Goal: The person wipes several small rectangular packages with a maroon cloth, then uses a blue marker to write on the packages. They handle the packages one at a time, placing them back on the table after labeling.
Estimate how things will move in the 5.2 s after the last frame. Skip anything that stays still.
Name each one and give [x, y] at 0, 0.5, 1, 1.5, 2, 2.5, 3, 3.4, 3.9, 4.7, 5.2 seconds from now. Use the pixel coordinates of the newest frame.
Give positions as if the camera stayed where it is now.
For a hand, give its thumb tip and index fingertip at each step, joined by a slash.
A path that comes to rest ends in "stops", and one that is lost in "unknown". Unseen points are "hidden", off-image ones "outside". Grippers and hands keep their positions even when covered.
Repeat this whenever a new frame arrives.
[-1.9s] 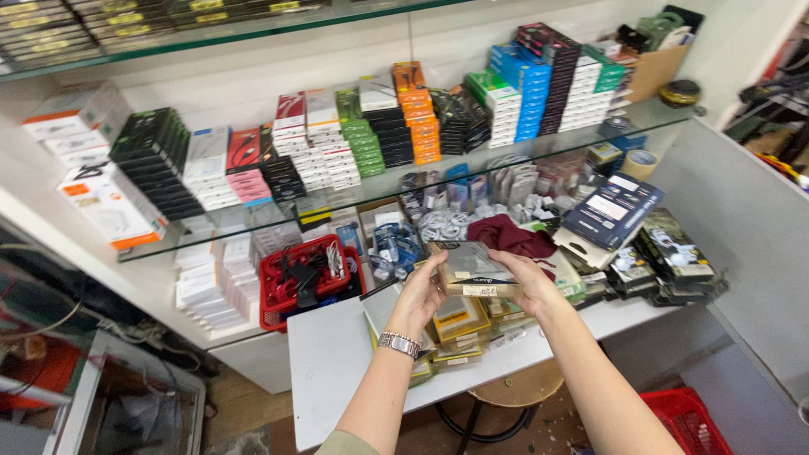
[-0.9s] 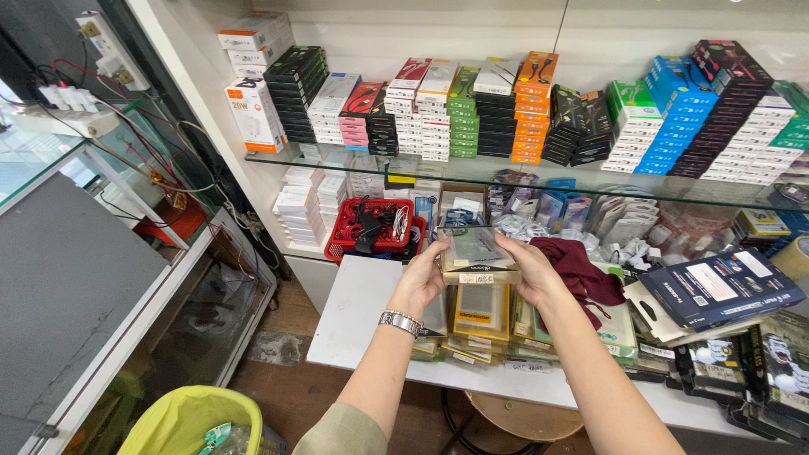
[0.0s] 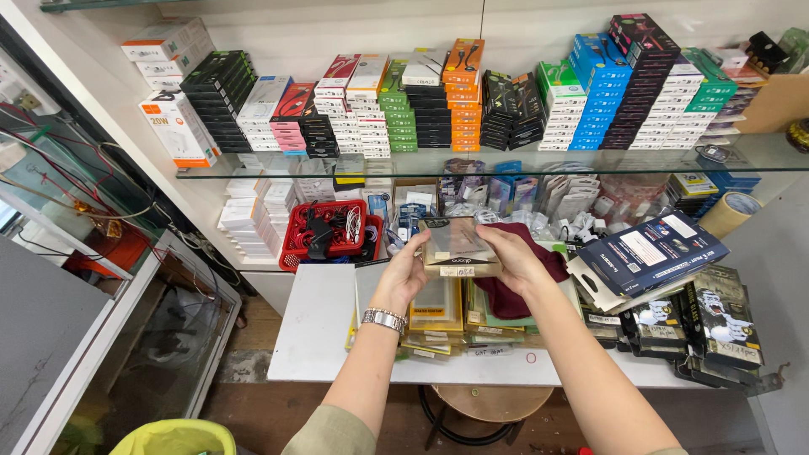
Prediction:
clear package with dark phone case: [458, 246] [434, 265] [440, 282] [419, 255] [442, 267] [411, 256] [411, 255] [380, 260] [330, 295] [329, 311] [329, 311]
clear grey package with black trim: [369, 288] [369, 288] [369, 288] [369, 288] [369, 288] [369, 288] [369, 288] [369, 288] [340, 295] [349, 289] [379, 228]
maroon cloth: [521, 263] [509, 256] [452, 254] [462, 262] [495, 236] [458, 274] [487, 262] [487, 269] [487, 269] [487, 269] [475, 264]
left hand: [426, 233]/[433, 234] [413, 251]/[419, 245] [417, 248]/[432, 245] [406, 243]/[406, 241] [421, 250]/[428, 248] [407, 247]/[405, 241] [388, 239]/[391, 236] [365, 245]/[370, 240] [318, 280]/[318, 272] [359, 286]/[355, 278] [385, 230]/[396, 231]
right hand: [482, 229]/[471, 232] [496, 284]/[509, 262] [456, 264]/[464, 229] [467, 264]/[479, 240] [484, 227]/[494, 221] [470, 273]/[481, 255] [474, 261]/[485, 242] [402, 254]/[406, 243] [386, 278]/[396, 275] [392, 296]/[402, 298] [459, 275]/[480, 231]

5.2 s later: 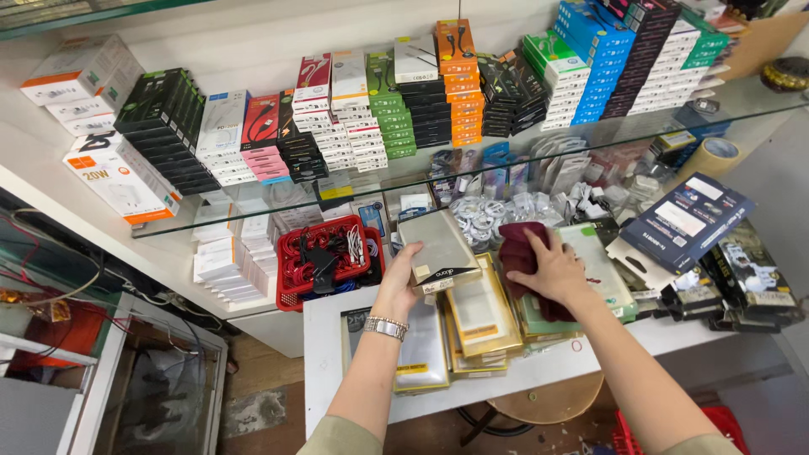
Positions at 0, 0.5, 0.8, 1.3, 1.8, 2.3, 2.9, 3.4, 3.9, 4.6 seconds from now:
clear grey package with black trim: [437, 250] [435, 218] [447, 231] [499, 245] [483, 250] [430, 225] [464, 213] [462, 200] [463, 196] [549, 204]
maroon cloth: [528, 263] [457, 265] [519, 216] [492, 188] [493, 188] [495, 214] [488, 192] [503, 248] [558, 270] [568, 274]
left hand: [420, 243]/[428, 241] [423, 232]/[427, 225] [423, 230]/[422, 225] [480, 237]/[469, 224] [477, 259]/[461, 230] [418, 221]/[408, 214] [448, 208]/[443, 207] [449, 194]/[443, 195] [445, 191]/[456, 197] [510, 193]/[521, 200]
right hand: [514, 279]/[526, 227] [458, 263]/[462, 227] [515, 211]/[522, 189] [487, 190]/[499, 167] [478, 175]/[491, 160] [484, 191]/[482, 184] [490, 179]/[470, 190] [502, 190]/[476, 204] [533, 273]/[551, 235] [569, 196]/[553, 205]

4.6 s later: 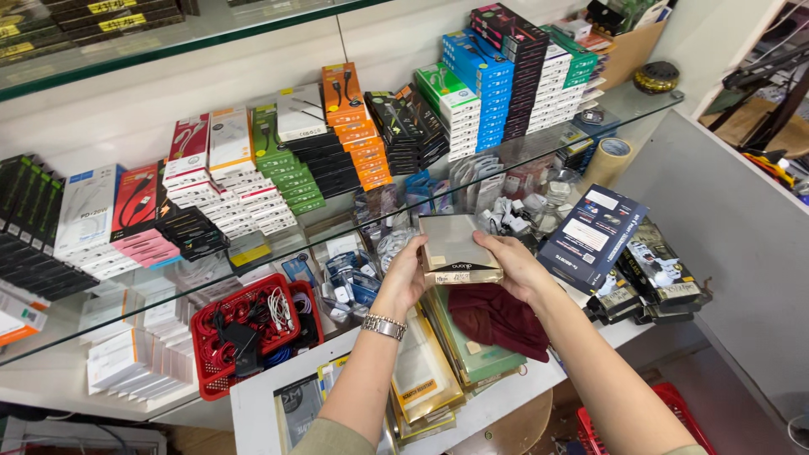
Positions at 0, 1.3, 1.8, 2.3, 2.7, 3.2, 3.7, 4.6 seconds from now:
clear grey package with black trim: [458, 249] [470, 241] [349, 311] [288, 412] [299, 418] [304, 431] stops
yellow-edged package with pale case: [331, 379] [331, 379] [331, 379] [331, 379] [331, 379] [325, 397] [338, 305] [411, 297]
maroon cloth: [498, 317] [498, 317] [498, 317] [498, 317] [498, 317] [498, 317] [498, 317] [490, 278]
flat green package: [478, 348] [478, 348] [478, 348] [478, 348] [478, 348] [478, 348] [478, 348] [457, 332]
left hand: [424, 236]/[437, 239] [436, 227]/[448, 231] [332, 297]/[335, 289] [271, 401]/[268, 393] [309, 366]/[297, 359] [337, 357]/[332, 357] [318, 277]/[329, 283] [387, 278]/[393, 275]
right hand: [478, 234]/[467, 242] [490, 227]/[479, 241] [379, 295]/[381, 296] [310, 354]/[317, 337] [341, 328]/[347, 321] [350, 337]/[358, 333] [362, 267]/[366, 261] [489, 274]/[500, 240]

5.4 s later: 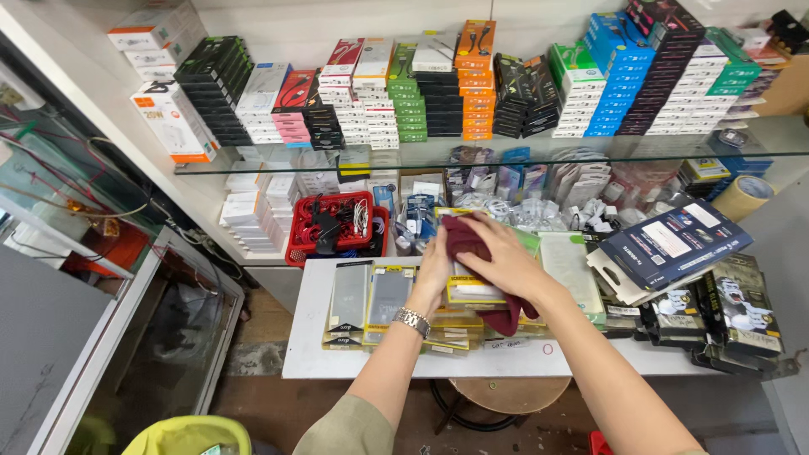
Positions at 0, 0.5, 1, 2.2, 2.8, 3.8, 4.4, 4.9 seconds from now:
yellow-edged package with pale case: [470, 268] [437, 266] [367, 264] [329, 301] stops
yellow-edged package with grey case: [389, 298] [389, 298] [389, 298] [375, 293] [400, 242] [411, 238] [466, 237] [406, 253]
maroon cloth: [480, 263] [520, 270] [537, 268] [537, 268] [537, 268] [516, 264] [520, 253] [528, 262]
left hand: [440, 230]/[452, 234] [425, 250]/[424, 247] [354, 257]/[348, 252] [375, 295]/[371, 298] [389, 234]/[396, 240] [397, 238]/[399, 236] [461, 238]/[462, 232] [392, 258]/[390, 253]
right hand: [461, 260]/[464, 220] [502, 272]/[516, 229] [389, 270]/[392, 264] [388, 272]/[405, 270] [418, 207]/[430, 201] [500, 265]/[511, 233] [519, 234]/[524, 202] [497, 270]/[500, 234]

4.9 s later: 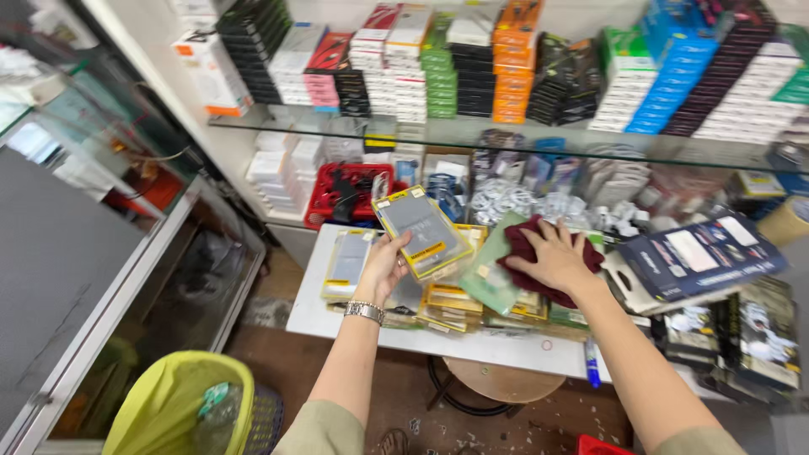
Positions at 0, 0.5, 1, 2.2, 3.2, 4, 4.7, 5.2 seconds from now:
yellow-edged package with grey case: [422, 231] [356, 258] [352, 266] [355, 261] [355, 261] [355, 261] [356, 259] [356, 247]
blue marker: [592, 361] [592, 361] [592, 361] [592, 361] [600, 355] [476, 224] [416, 225] [383, 248]
blue marker cap: hidden hidden hidden hidden [590, 345] [446, 247] [362, 253] [320, 256]
left hand: [408, 234]/[407, 228] [347, 258]/[335, 238] [343, 256]/[322, 251] [469, 260]/[470, 261] [596, 348]/[597, 339] [458, 247]/[449, 247] [328, 239]/[337, 250] [328, 250]/[332, 259]
right hand: [511, 263]/[522, 226] [405, 265]/[404, 260] [393, 269]/[399, 266] [495, 252]/[487, 258] [606, 371]/[612, 371] [468, 219]/[469, 232] [398, 215]/[399, 211] [371, 250]/[379, 235]

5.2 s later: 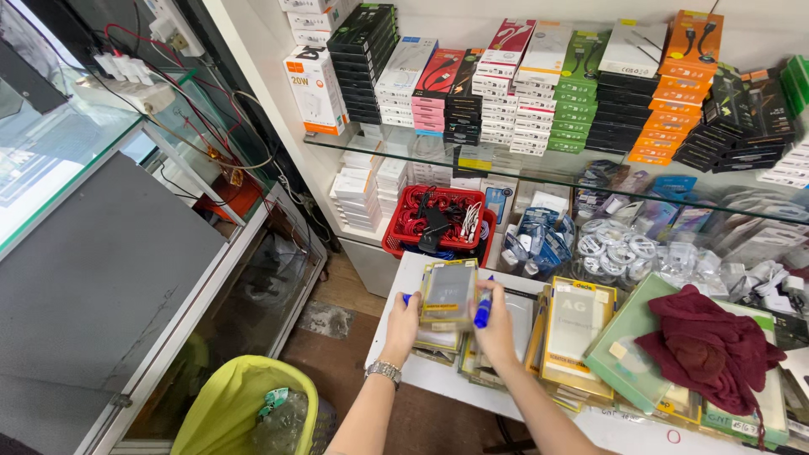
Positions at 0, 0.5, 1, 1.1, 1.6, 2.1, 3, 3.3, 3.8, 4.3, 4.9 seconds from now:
yellow-edged package with grey case: [447, 293] [534, 275] [641, 295] [647, 300] [623, 299] stops
blue marker: [485, 303] [612, 249] [767, 294] outside [754, 338] [752, 341] [730, 344] [733, 343] [737, 344] [745, 344] [745, 345]
blue marker cap: [407, 300] [502, 289] [591, 291] [589, 292] [583, 295] stops
left hand: [418, 295]/[417, 302] [549, 329]/[517, 276] [632, 320]/[599, 301] [633, 318]/[602, 301] [623, 317]/[600, 302] stops
right hand: [470, 302]/[480, 286] [572, 253]/[576, 232] [701, 271]/[701, 262] [735, 274]/[741, 262] [663, 321]/[668, 309] [658, 320]/[662, 310] [642, 324]/[653, 314] [647, 322]/[659, 312] [652, 321]/[663, 310] [658, 321]/[669, 311] [659, 320]/[669, 313]

